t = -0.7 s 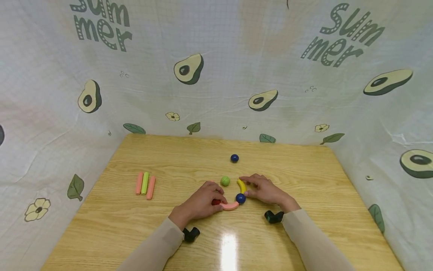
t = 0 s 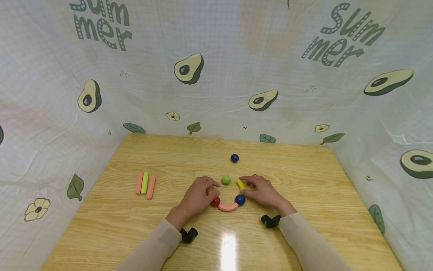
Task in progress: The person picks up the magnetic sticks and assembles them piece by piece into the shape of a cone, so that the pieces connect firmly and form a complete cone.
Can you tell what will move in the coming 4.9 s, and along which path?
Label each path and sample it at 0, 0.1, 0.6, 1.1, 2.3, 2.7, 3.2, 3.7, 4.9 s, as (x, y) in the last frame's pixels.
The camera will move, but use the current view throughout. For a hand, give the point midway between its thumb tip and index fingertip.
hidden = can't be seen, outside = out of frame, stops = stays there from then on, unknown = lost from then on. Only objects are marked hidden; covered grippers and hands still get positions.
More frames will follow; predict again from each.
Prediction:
pink curved magnetic stick: hidden (211, 184) (213, 187) (215, 189) (215, 188) (216, 188) (216, 188) stops
left hand: (220, 193) (216, 186) (216, 188) (217, 189) (217, 189) (218, 189) (218, 189) (219, 189) (221, 207)
right hand: (241, 187) (241, 187) (240, 187) (238, 188) (226, 184) (226, 184) (233, 185) (241, 191) (241, 206)

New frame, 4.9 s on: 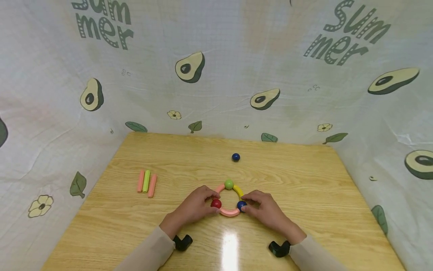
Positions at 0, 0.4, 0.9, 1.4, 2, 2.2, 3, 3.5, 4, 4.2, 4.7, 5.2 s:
blue magnetic ball: (242, 205) (241, 205) (241, 196) (240, 194) (240, 191) stops
green magnetic ball: (229, 184) (228, 184) (223, 181) (221, 180) (219, 179) (219, 179) (215, 182) stops
yellow curved magnetic stick: (239, 191) (239, 190) (235, 185) (232, 183) (231, 181) (231, 181) (227, 182) stops
pink curved magnetic stick: (229, 213) (228, 213) (231, 207) (231, 207) stops
pink curved magnetic stick: (219, 190) (219, 188) (215, 188) (213, 187) (213, 188) (213, 187) (210, 194) stops
pink straight magnetic stick: (152, 186) (152, 186) (152, 186) (152, 186) (152, 186) (152, 186) (152, 186) (152, 182) (157, 184) (160, 184) (166, 186) (171, 184)
left hand: (221, 206) (220, 206) (220, 205) (220, 205) (220, 205) (220, 205) (206, 197) (154, 182) (155, 186) (160, 185) (172, 191) (170, 187)
right hand: (242, 205) (240, 207) (242, 199) (239, 196) (240, 192) stops

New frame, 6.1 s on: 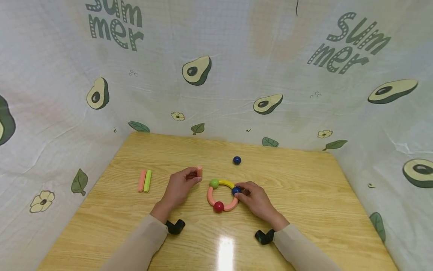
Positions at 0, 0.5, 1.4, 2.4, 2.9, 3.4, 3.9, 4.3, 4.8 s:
red magnetic ball: (219, 206) (219, 206) (216, 206) (209, 196) (208, 194) (208, 193) stops
blue magnetic ball: (237, 191) (236, 191) (236, 193) (232, 203) (229, 207) (227, 209) stops
green magnetic ball: (214, 184) (214, 184) (215, 184) (224, 182) (228, 184) stops
yellow curved magnetic stick: (227, 184) (227, 184) (227, 184) (233, 189) (234, 192) (234, 200) stops
pink curved magnetic stick: (231, 205) (231, 205) (230, 205) (220, 207) (215, 207) (214, 206) stops
pink curved magnetic stick: (210, 196) (210, 196) (209, 196) (214, 184) (216, 184) stops
pink straight magnetic stick: (199, 173) (213, 173) (215, 175) (226, 172) (230, 175) (231, 176) stops
left hand: (200, 176) (215, 177) (217, 183) (213, 199) (210, 196) (209, 195) (209, 193) (209, 192) (183, 180)
right hand: (236, 193) (236, 192) (235, 194) (234, 204) (234, 203) (231, 185) stops

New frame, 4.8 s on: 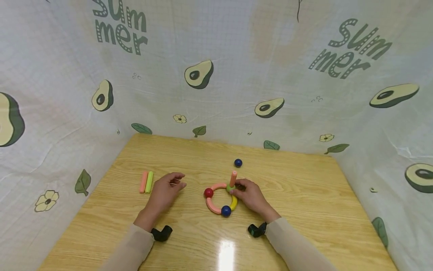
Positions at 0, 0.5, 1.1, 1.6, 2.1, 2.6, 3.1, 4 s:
pink straight magnetic stick: (143, 182) (145, 179) (141, 181) (139, 177) (163, 173) (205, 180) (212, 182) (211, 178)
left hand: (184, 181) (145, 177) (138, 179) (134, 179) (163, 174) (206, 182) (215, 185) (212, 188)

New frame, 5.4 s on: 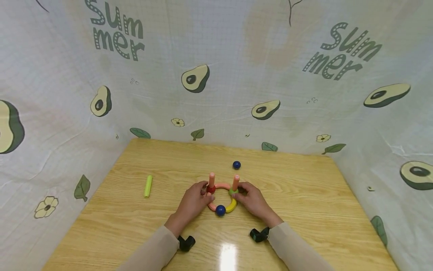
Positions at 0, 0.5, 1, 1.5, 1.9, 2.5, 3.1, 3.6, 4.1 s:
red magnetic ball: (211, 189) (213, 187) (221, 185) (224, 187) stops
blue magnetic ball: (221, 210) (219, 209) (207, 203) (206, 199) stops
green magnetic ball: (233, 192) (234, 193) (232, 206) (228, 211) stops
yellow curved magnetic stick: (232, 206) (231, 208) (219, 213) (215, 212) stops
pink curved magnetic stick: (211, 205) (210, 202) (211, 190) stops
pink curved magnetic stick: (223, 185) (225, 186) (230, 191) (231, 193) hidden hidden hidden hidden hidden
pink straight magnetic stick: (235, 183) (237, 184) (235, 198) (232, 201) stops
pink straight magnetic stick: (212, 180) (214, 178) (223, 176) (226, 179) stops
left hand: (213, 193) (218, 211) (211, 205) (208, 201) (208, 200) (208, 200) (206, 199) (159, 179) (149, 183)
right hand: (234, 193) (235, 194) (234, 209) (236, 194) (227, 187) stops

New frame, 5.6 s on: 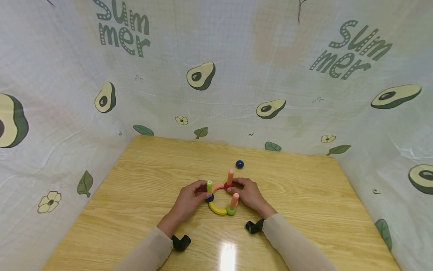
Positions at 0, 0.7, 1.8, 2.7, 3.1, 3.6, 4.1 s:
left hand: (212, 192) (213, 198) stops
right hand: (229, 187) (229, 188) (232, 185) (240, 165) (243, 167) (244, 163) (235, 167)

